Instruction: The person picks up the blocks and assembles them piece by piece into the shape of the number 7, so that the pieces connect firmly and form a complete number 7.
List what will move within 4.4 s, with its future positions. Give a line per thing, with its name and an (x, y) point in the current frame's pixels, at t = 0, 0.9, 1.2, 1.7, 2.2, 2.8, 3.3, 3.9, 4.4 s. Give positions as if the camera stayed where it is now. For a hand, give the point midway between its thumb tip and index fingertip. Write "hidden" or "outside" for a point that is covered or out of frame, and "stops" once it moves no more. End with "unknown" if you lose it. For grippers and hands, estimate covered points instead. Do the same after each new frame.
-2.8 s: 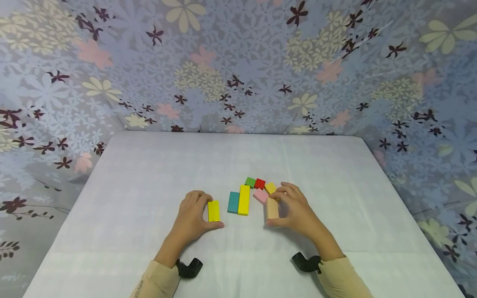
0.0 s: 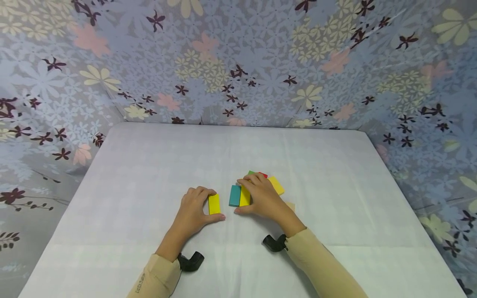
teal block: (235, 195) (232, 192) (239, 186) (269, 181) (288, 182) (293, 188) (292, 192) stops
right hand: (242, 195) (237, 192) (244, 186) (272, 181) (292, 182) (297, 188) (296, 190) (294, 193) (286, 184)

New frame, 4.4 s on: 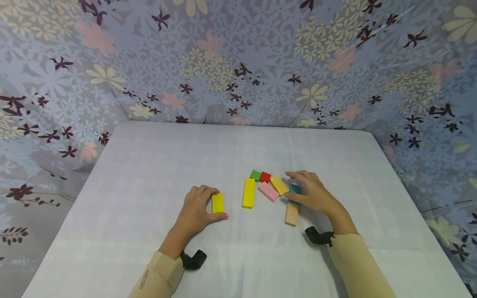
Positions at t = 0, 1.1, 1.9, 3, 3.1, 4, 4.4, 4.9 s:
pale yellow block: (279, 185) (280, 186) (288, 170) (297, 172) (297, 172) (297, 175) stops
right hand: (290, 184) (280, 186) (291, 170) (300, 171) (301, 171) (300, 174) (300, 174) (278, 181)

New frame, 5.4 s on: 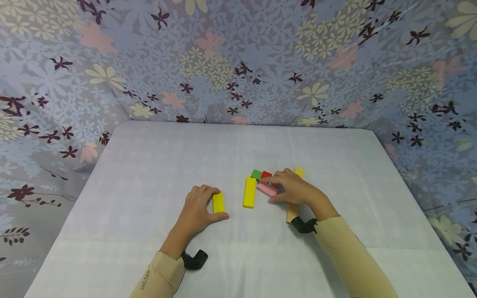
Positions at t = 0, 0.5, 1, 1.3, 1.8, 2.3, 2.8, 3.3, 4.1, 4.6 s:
pink block: (267, 190) (268, 192) (269, 192) (268, 193) (279, 174) (293, 158) (295, 157) (291, 159) (287, 162) (287, 164)
right hand: (270, 191) (271, 193) (271, 195) (272, 194) (281, 176) (298, 157) (299, 156) (296, 158) (291, 162) (274, 166)

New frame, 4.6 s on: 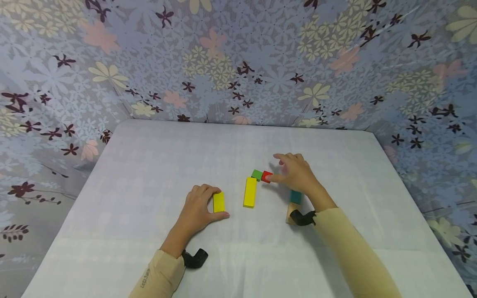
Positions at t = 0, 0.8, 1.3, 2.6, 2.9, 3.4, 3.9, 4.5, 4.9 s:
long yellow block: (250, 192) (250, 192) (250, 191) (288, 154) (301, 152) (304, 156) stops
right hand: (275, 166) (254, 193) (254, 192) (292, 155) (305, 153) stops

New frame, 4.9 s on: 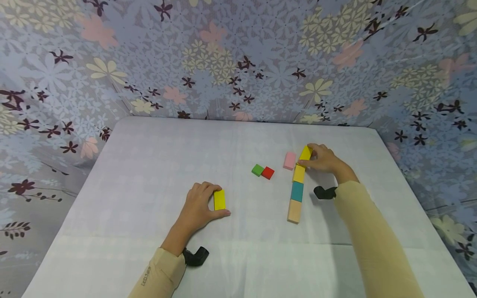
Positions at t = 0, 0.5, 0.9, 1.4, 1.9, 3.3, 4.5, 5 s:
small green block: (258, 170) (258, 170) (258, 170) (258, 170) (257, 168) (306, 143) stops
right hand: (308, 154) (305, 154) (294, 148) (262, 170) (261, 169) (312, 141) (311, 141) (293, 156)

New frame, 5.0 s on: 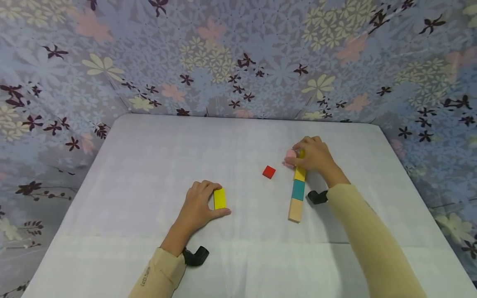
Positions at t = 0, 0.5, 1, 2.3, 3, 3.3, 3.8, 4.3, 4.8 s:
short bright yellow block: (220, 199) (223, 195) (224, 193) (224, 195) (224, 192) (225, 191) (225, 192) (226, 190) (243, 167)
pink block: (291, 158) (291, 151) (290, 147) (295, 132) stops
left hand: (232, 199) (235, 195) (236, 194) (236, 194) (236, 191) (237, 191) (237, 192) (238, 190) (254, 168)
right hand: (295, 155) (293, 151) (291, 149) (304, 132) (302, 136) (303, 143) unknown

